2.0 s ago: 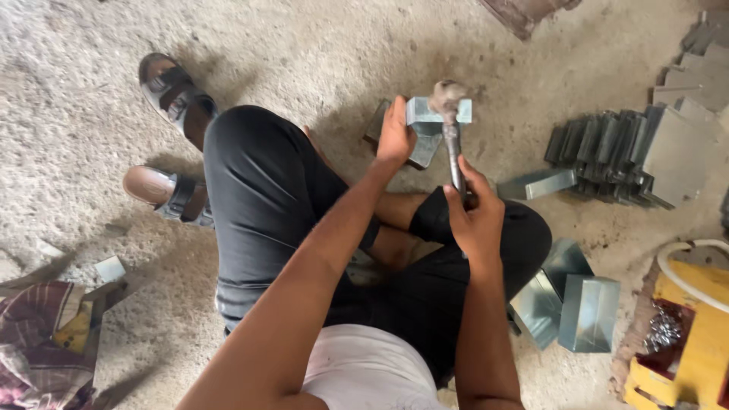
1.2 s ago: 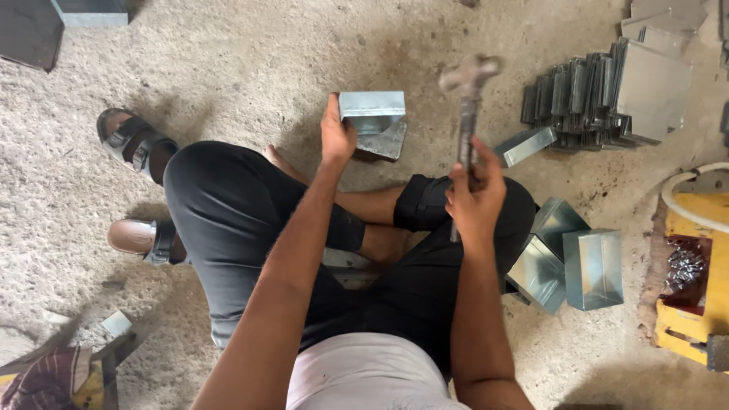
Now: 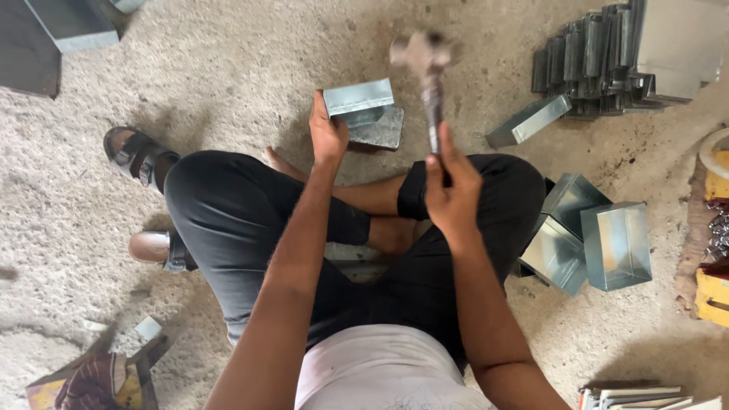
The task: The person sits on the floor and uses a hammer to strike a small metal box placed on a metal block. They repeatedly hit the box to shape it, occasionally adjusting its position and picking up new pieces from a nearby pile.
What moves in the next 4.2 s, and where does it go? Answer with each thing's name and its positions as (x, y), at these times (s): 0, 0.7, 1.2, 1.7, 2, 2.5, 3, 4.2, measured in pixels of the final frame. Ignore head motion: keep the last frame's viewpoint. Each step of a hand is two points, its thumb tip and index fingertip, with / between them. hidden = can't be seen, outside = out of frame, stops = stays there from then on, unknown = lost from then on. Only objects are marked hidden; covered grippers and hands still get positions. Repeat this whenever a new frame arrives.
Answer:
ball-peen hammer: (431, 93) (402, 123) (382, 117) (406, 132) (406, 137) (394, 143) (410, 112) (383, 148)
galvanized sheet metal box: (359, 102) (340, 134) (338, 134) (332, 134) (327, 130) (326, 122) (337, 140) outside
left hand: (333, 119)/(325, 87) (319, 126)/(305, 95) (323, 129)/(300, 98) (319, 102)/(315, 106) (310, 100)/(311, 106) (308, 103)/(305, 112) (312, 126)/(297, 100) (257, 100)/(258, 90)
right hand: (430, 156)/(444, 124) (404, 154)/(414, 129) (394, 146)/(396, 125) (401, 154)/(412, 138) (397, 161)/(411, 145) (393, 166)/(402, 152) (403, 165)/(420, 138) (405, 175)/(410, 164)

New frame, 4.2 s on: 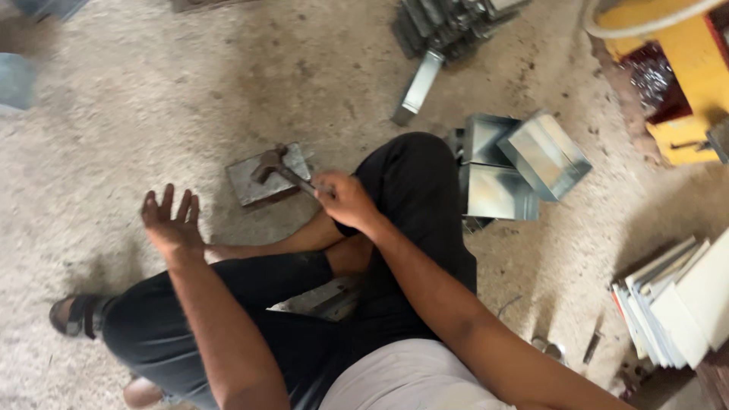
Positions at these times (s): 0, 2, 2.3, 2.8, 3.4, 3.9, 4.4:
ball-peen hammer: (290, 177) (300, 188) (303, 178) (272, 156) (297, 142) (280, 134) (279, 142)
galvanized sheet metal box: (418, 87) (270, 180) (273, 185) (280, 175) (253, 159) (261, 157) (259, 153)
left hand: (150, 202)/(151, 190) (233, 187)/(218, 172) (235, 188)/(221, 169) (246, 176)/(249, 145) (243, 158)/(238, 139) (248, 152)/(246, 148) (245, 149)/(244, 143)
right hand: (318, 192)/(318, 179) (317, 154)/(320, 138) (300, 183)/(307, 166) (294, 181)/(287, 156) (309, 166)/(309, 140) (301, 156)/(295, 132) (304, 167)/(299, 144)

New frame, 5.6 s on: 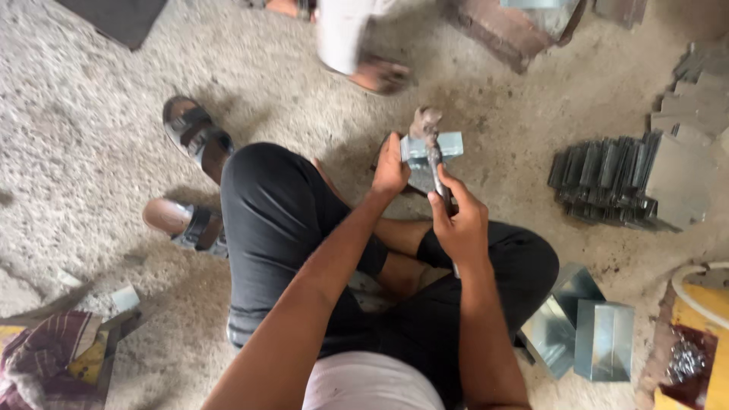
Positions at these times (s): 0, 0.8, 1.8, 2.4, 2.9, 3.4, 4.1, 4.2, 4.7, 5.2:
ball-peen hammer: (434, 159) (472, 189) (459, 186) (478, 183) (471, 189) (561, 208) (450, 169) (463, 182) (461, 198) (495, 181)
galvanized sheet metal box: (433, 149) (396, 170) (394, 162) (393, 161) (406, 137) (440, 145) (440, 137) (440, 146) (414, 131) (396, 166)
left hand: (402, 159)/(403, 138) (380, 148)/(376, 130) (379, 147)/(378, 114) (381, 143)/(383, 117) (423, 160)/(429, 146) (409, 133)/(409, 138) (406, 128)/(406, 136) (411, 130)/(409, 128) (428, 158)/(446, 143) (411, 150)/(429, 141)
right hand: (430, 186)/(438, 163) (459, 203)/(474, 187) (449, 205)/(464, 191) (459, 203)/(474, 194) (456, 201)/(476, 186) (519, 225)/(574, 217) (448, 193)/(462, 166) (455, 196)/(473, 172) (450, 205)/(467, 189) (474, 201)/(495, 186)

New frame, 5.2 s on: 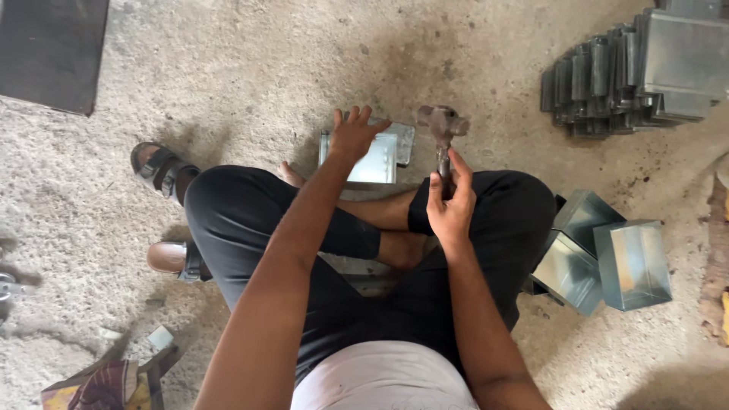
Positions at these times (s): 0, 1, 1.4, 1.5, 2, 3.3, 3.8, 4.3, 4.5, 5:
ball-peen hammer: (443, 148) (414, 134) (423, 184) (423, 154) (375, 143) (441, 122) (394, 137) (395, 136) (405, 155) (403, 171)
galvanized sheet metal box: (362, 157) (357, 138) (381, 121) (383, 112) (394, 127) (346, 151) (345, 154) (350, 154) (350, 159) (324, 129)
left hand: (371, 136)/(387, 121) (376, 126)/(375, 117) (362, 134)/(356, 113) (366, 141)/(349, 117) (374, 145)/(364, 124) (326, 143)/(312, 113) (323, 148)/(311, 120) (327, 147)/(314, 117) (326, 144)/(312, 121) (300, 134)/(273, 121)
right hand: (432, 175)/(448, 153) (421, 153)/(431, 125) (411, 194)/(429, 166) (414, 196)/(440, 161) (377, 169)/(382, 131) (431, 159)/(455, 130) (398, 161)/(404, 134) (398, 160)/(401, 137) (402, 167)/(409, 145) (402, 177)/(408, 162)

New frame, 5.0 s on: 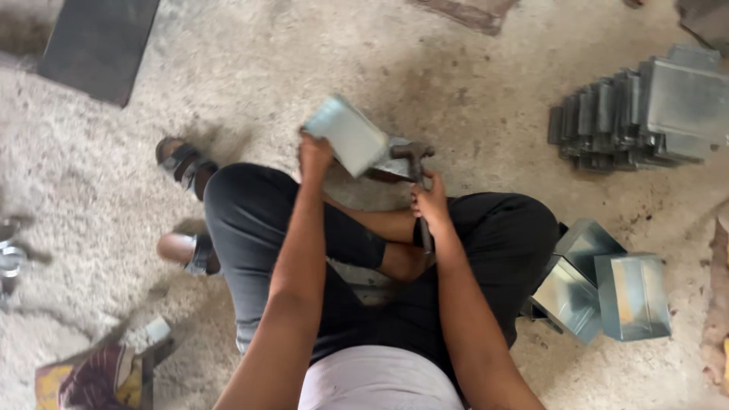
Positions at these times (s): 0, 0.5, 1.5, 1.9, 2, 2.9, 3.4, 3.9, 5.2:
ball-peen hammer: (418, 182) (406, 179) (407, 174) (447, 174) (450, 166) (439, 152) (585, 138) (481, 137) (408, 140)
galvanized sheet metal box: (632, 296) (632, 296) (554, 166) (369, 155) (373, 154) (379, 155) (385, 133) (387, 141) (422, 133)
left hand: (323, 137)/(299, 123) (494, 181)/(492, 141) (498, 213)/(513, 191) (366, 182)/(369, 164) (375, 162)/(375, 136) (388, 133)/(402, 127) (400, 135)/(403, 119) (399, 130)/(400, 123) (395, 146)/(388, 123)
right hand: (417, 188)/(424, 175) (397, 184)/(410, 169) (407, 184)/(408, 180) (429, 177)/(436, 171) (430, 177)/(444, 166) (432, 182)/(445, 165) (526, 185)/(564, 159) (472, 173)/(489, 150) (414, 176)/(418, 148)

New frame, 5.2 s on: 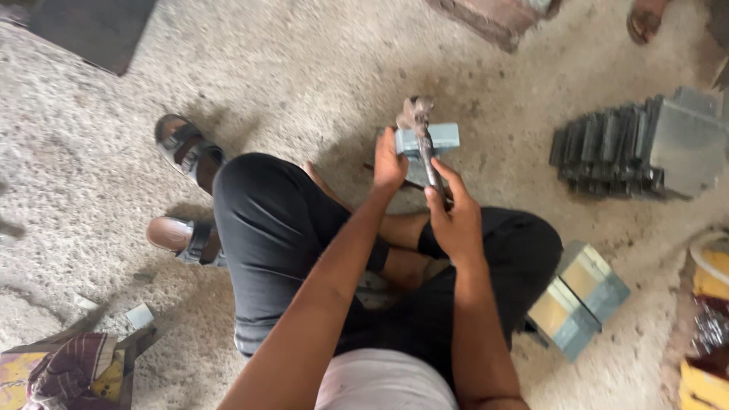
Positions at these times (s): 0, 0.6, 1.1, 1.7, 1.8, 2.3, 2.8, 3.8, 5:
ball-peen hammer: (426, 148) (508, 138) (472, 151) (454, 148) (453, 137) (449, 140) (440, 151) (440, 183) (538, 149)
galvanized sheet metal box: (427, 141) (409, 144) (402, 153) (377, 155) (377, 154) (381, 156) (381, 158) (387, 166) (388, 145)
left hand: (398, 151)/(395, 127) (383, 151)/(383, 125) (379, 155)/(378, 129) (355, 149)/(347, 126) (356, 147)/(346, 123) (361, 149)/(354, 126) (362, 152)/(353, 126) (381, 143)/(391, 129) (404, 145)/(408, 132)
right hand: (428, 185)/(435, 157) (489, 181)/(502, 162) (470, 186)/(479, 166) (446, 186)/(460, 169) (445, 177)/(457, 160) (442, 171)/(450, 156) (441, 179)/(449, 165) (434, 200)/(443, 184) (499, 197)/(529, 175)

